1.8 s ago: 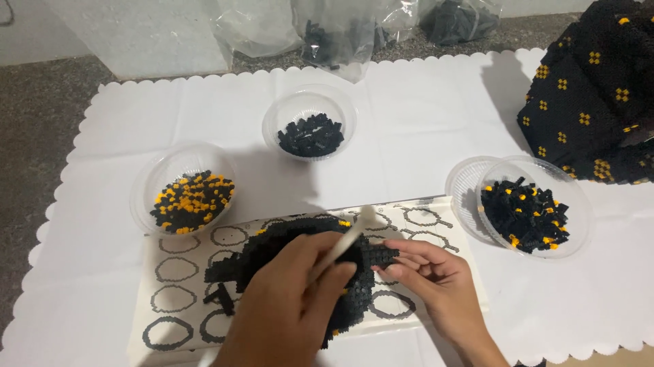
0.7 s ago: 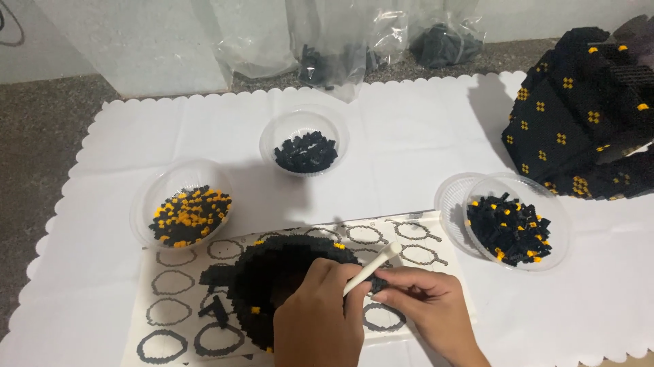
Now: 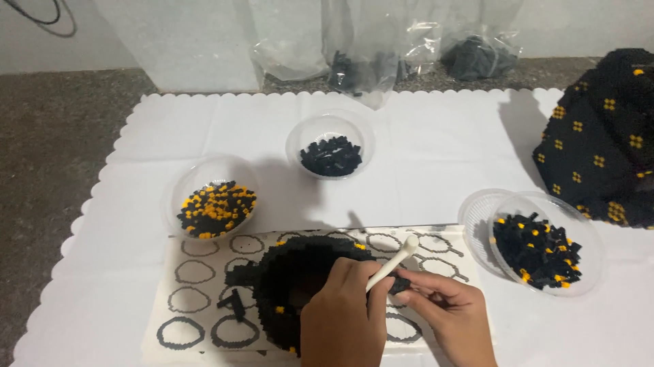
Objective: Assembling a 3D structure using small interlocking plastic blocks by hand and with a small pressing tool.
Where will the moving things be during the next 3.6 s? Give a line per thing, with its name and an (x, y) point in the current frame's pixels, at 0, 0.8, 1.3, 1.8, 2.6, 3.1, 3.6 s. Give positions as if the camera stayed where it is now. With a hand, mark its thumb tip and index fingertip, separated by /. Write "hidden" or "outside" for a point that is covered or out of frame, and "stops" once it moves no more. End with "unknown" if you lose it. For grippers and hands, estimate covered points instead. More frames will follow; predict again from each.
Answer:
small white plastic mallet: (390, 265) (392, 267) (129, 307) (166, 299) (165, 309) stops
left hand: (386, 280)/(380, 276) (383, 281)/(379, 273) (143, 321)/(149, 308) (165, 314)/(157, 297) (320, 328)/(320, 319) (313, 325)/(315, 322) (314, 327)/(315, 322)
right hand: (398, 295)/(399, 270) (403, 295)/(405, 267) (445, 312)/(446, 288) (448, 311)/(435, 298) (461, 309)/(455, 299) stops

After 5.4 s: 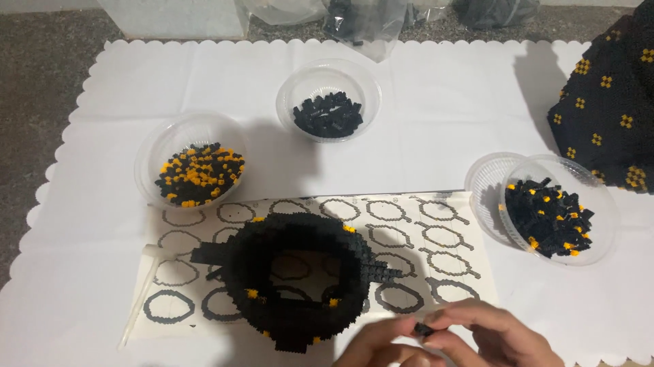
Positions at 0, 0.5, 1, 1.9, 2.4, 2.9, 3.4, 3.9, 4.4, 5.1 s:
black ring-shaped block structure: (296, 279) (296, 279) (290, 273) (301, 256) stops
small black block piece: (422, 329) (412, 307) (391, 293) (401, 282) (398, 281) (398, 283) (399, 283) (400, 286) hidden hidden
right hand: (432, 347)/(439, 316) (417, 318)/(428, 295) (399, 302)/(409, 273) (411, 295)/(427, 272) (403, 294)/(423, 279) (403, 296)/(423, 279) (404, 302)/(419, 279) (406, 310)/(417, 272) stops

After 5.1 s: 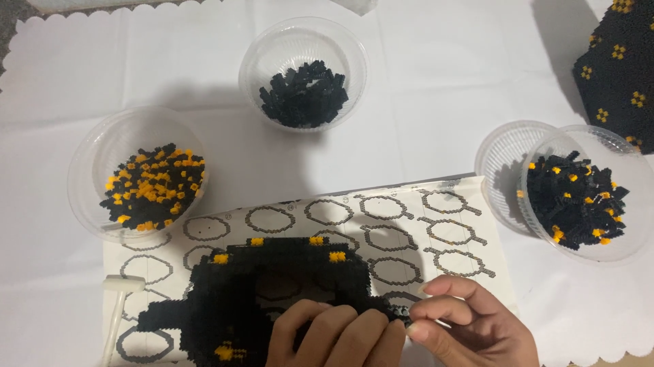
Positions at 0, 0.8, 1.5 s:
black ring-shaped block structure: (277, 308) (278, 310) (275, 322)
left hand: (399, 327)/(401, 326) (397, 329)/(401, 328) (112, 335)/(121, 317)
right hand: (413, 332)/(426, 289) (414, 330)/(415, 284) (414, 322)/(399, 285)

